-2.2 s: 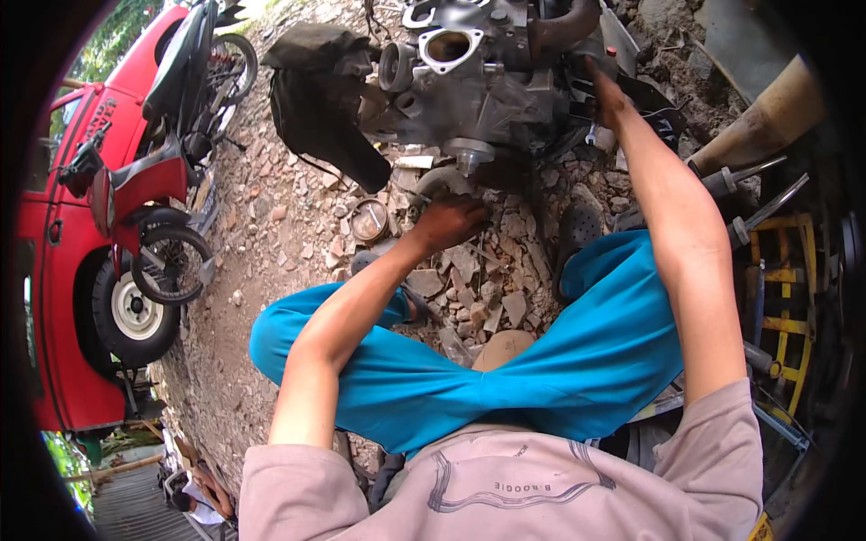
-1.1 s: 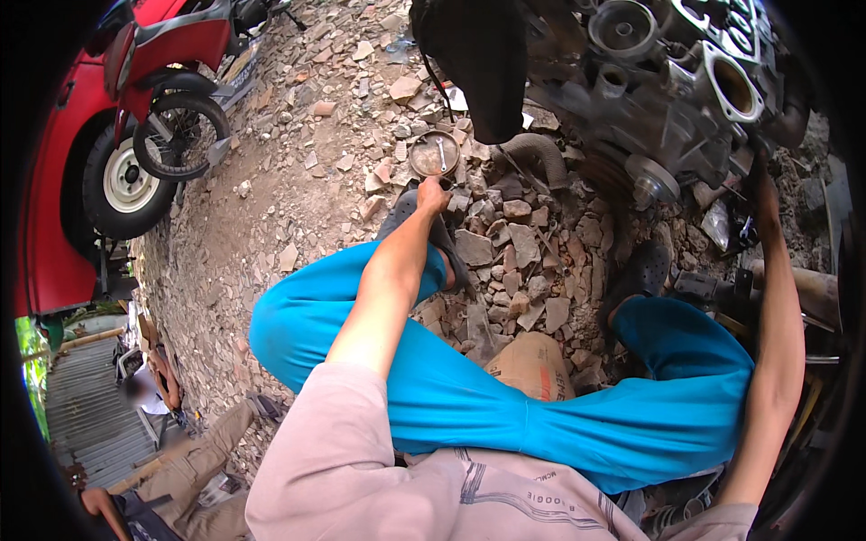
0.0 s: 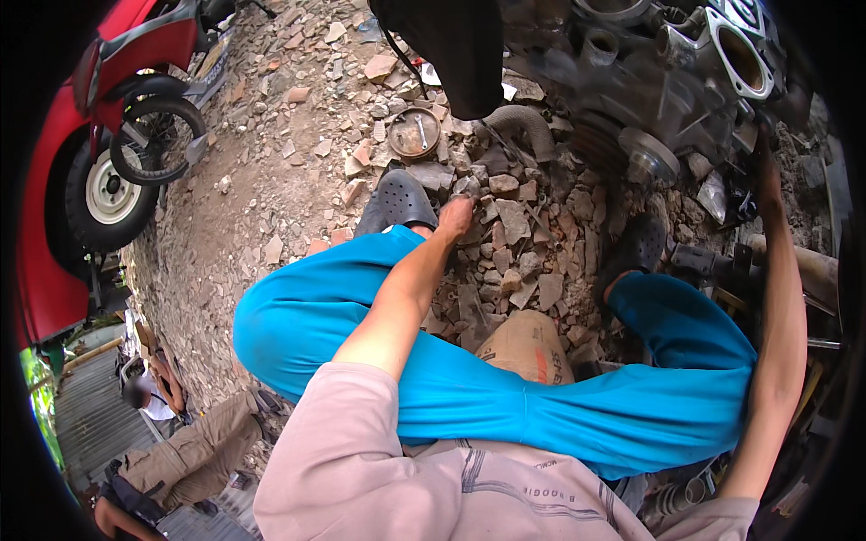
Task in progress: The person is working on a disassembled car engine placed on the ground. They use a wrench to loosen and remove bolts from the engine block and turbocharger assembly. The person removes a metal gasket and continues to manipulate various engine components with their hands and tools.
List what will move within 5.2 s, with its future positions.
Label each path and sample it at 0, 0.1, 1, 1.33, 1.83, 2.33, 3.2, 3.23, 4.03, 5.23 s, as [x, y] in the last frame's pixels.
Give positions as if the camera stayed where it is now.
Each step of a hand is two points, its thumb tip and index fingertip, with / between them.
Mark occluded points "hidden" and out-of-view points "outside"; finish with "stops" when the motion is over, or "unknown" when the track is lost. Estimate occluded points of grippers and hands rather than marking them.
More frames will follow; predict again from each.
dark metal socket tool: hidden hidden hidden [760, 160] [805, 152] [802, 149] [806, 118] hidden hidden hidden
left hand: [472, 209]/[474, 203] [476, 216]/[481, 209] [495, 208]/[495, 203] [553, 228]/[563, 221] [792, 150]/[784, 121] [759, 131]/[735, 124] [766, 112]/[747, 108] [765, 111]/[745, 107] [761, 117]/[742, 116] [761, 118]/[737, 115]
right hand: [758, 131]/[750, 133] [760, 130]/[754, 131] [755, 125]/[742, 137] [744, 163]/[744, 156] [794, 143]/[781, 144] [797, 140]/[788, 133] unknown

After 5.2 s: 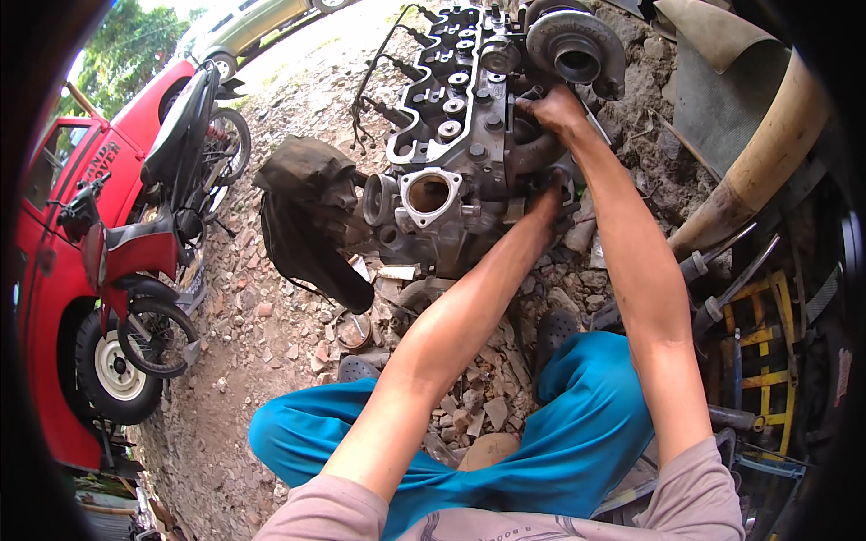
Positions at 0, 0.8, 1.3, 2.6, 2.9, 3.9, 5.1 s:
dark metal socket tool: [530, 95] [527, 97] [527, 95] [527, 95] [525, 95] [558, 60] [560, 52]
left hand: [560, 169]/[556, 180] [560, 169]/[557, 180] [558, 168]/[558, 180] [560, 168]/[560, 182] [556, 167]/[558, 181] [504, 179]/[495, 152] [485, 138]/[461, 118]
right hand: [513, 100]/[527, 94] [512, 101]/[524, 93] [507, 103]/[515, 90] [511, 102]/[517, 93] [510, 104]/[517, 93] [516, 48]/[557, 80] [521, 52]/[556, 76]

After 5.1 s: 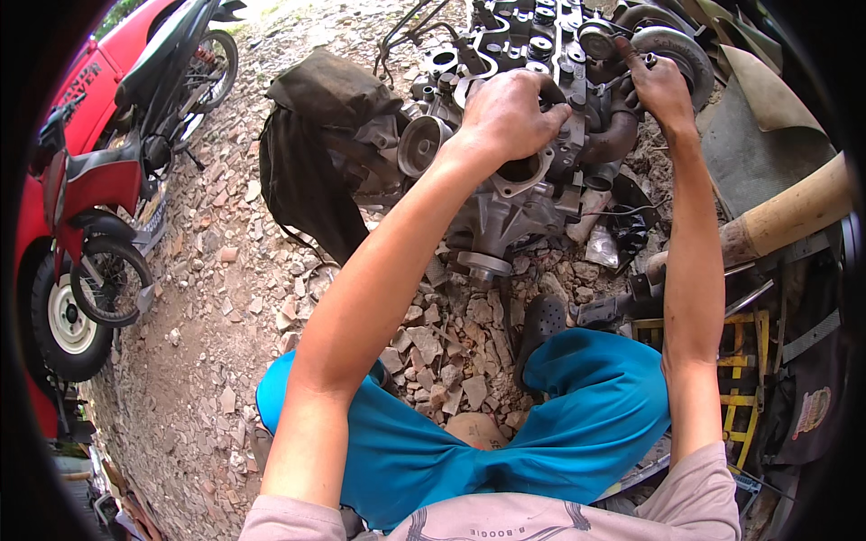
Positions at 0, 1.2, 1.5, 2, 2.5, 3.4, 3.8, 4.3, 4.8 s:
silver combination wrench: hidden hidden hidden [458, 343] [469, 349] [496, 320] [544, 211] [617, 142] [606, 122]
dark metal socket tool: [649, 61] [675, 130] hidden hidden hidden hidden hidden hidden hidden
left hand: [572, 116]/[541, 86] [440, 175]/[426, 174] [429, 320]/[419, 316] [445, 322]/[438, 315] [448, 317]/[440, 317] [463, 256]/[458, 257] [484, 158]/[479, 171] [543, 168]/[529, 135] [544, 169]/[528, 139]
right hand: [615, 45]/[632, 78] [636, 139]/[640, 152] [547, 309]/[555, 298] [479, 347]/[486, 343] [496, 349]/[501, 345] [517, 384]/[510, 325] [595, 269]/[596, 236] [624, 173]/[630, 174] [608, 152]/[615, 160]

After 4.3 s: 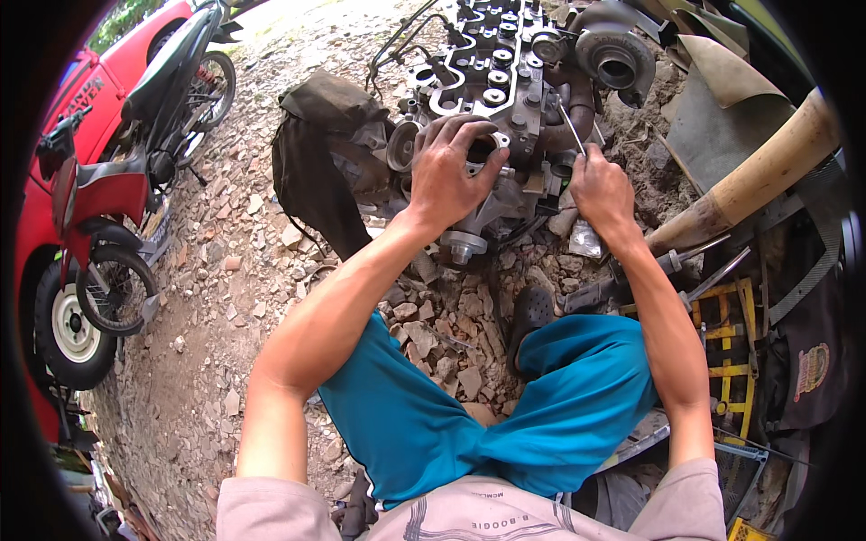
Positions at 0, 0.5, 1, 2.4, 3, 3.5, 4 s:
silver combination wrench: [572, 131] [561, 115] [569, 70] [543, 176] [569, 124] [560, 113] [578, 67]
left hand: [504, 154]/[491, 129] [506, 156]/[492, 134] [507, 159]/[492, 134] [492, 150]/[483, 131] [516, 158]/[504, 132] [518, 156]/[506, 132] [520, 161]/[513, 133]
right hand: [582, 157]/[590, 159] [566, 141]/[575, 148] [580, 42]/[595, 50] [582, 207]/[572, 207] [574, 153]/[581, 158] [565, 147]/[570, 151] [583, 45]/[593, 46]

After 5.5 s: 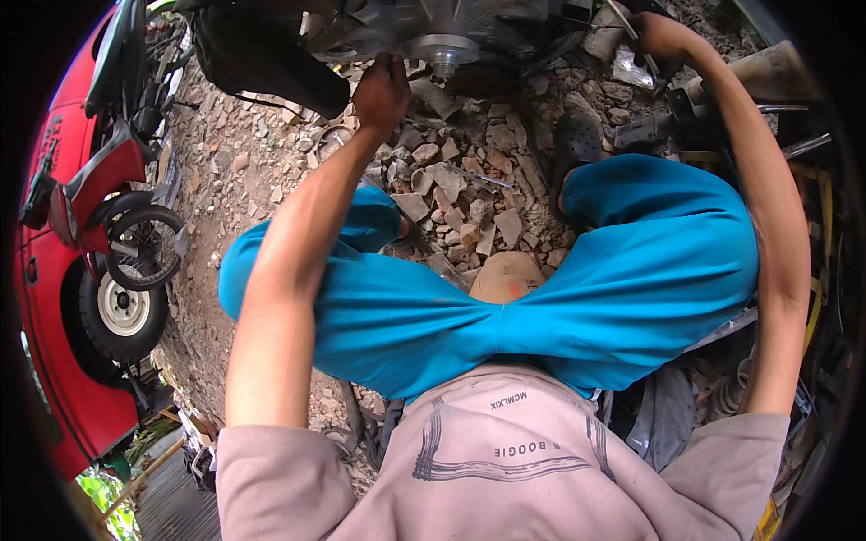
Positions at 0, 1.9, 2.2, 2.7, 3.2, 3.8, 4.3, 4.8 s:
silver combination wrench: [632, 34] outside outside outside outside outside hidden outside
left hand: [387, 73]/[379, 76] outside outside outside outside outside outside outside
right hand: [615, 46]/[613, 42] outside outside outside outside outside unknown

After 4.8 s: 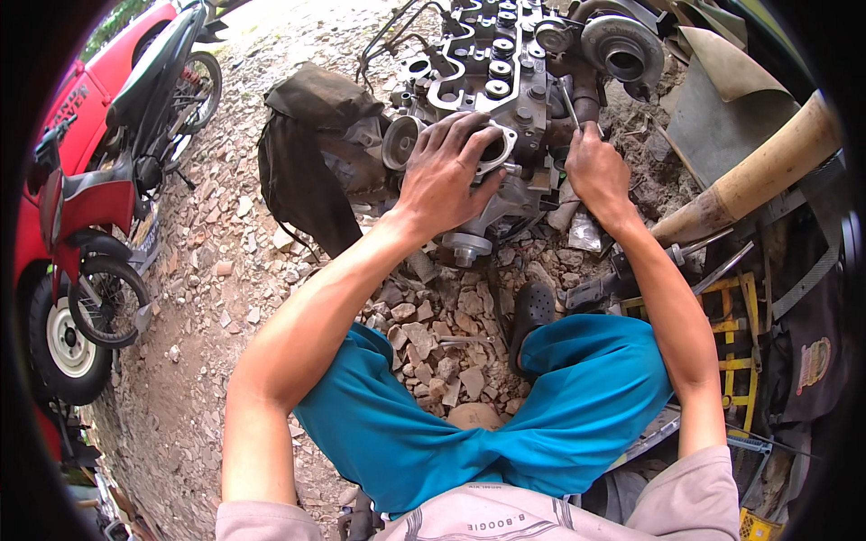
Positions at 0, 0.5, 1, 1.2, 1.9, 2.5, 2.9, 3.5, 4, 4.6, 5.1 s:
silver combination wrench: [571, 110] [563, 111] [573, 73] [577, 54] [604, 127] [595, 142] [603, 169] hidden hidden hidden hidden
left hand: [499, 172]/[498, 128] [498, 172]/[496, 129] [493, 173]/[491, 130] [503, 172]/[503, 128] [525, 136]/[502, 114] [546, 84]/[537, 82] [535, 89]/[529, 88] [542, 90]/[535, 87] [531, 87]/[530, 87] [547, 97]/[546, 98] [546, 89]/[543, 79]
right hand: [576, 132]/[586, 134] [563, 138]/[575, 137] [582, 67]/[592, 77] [581, 24]/[596, 32] [611, 136]/[612, 132] [597, 150]/[598, 138] [590, 153]/[578, 176] [574, 145]/[556, 144] [563, 146]/[547, 148] stops

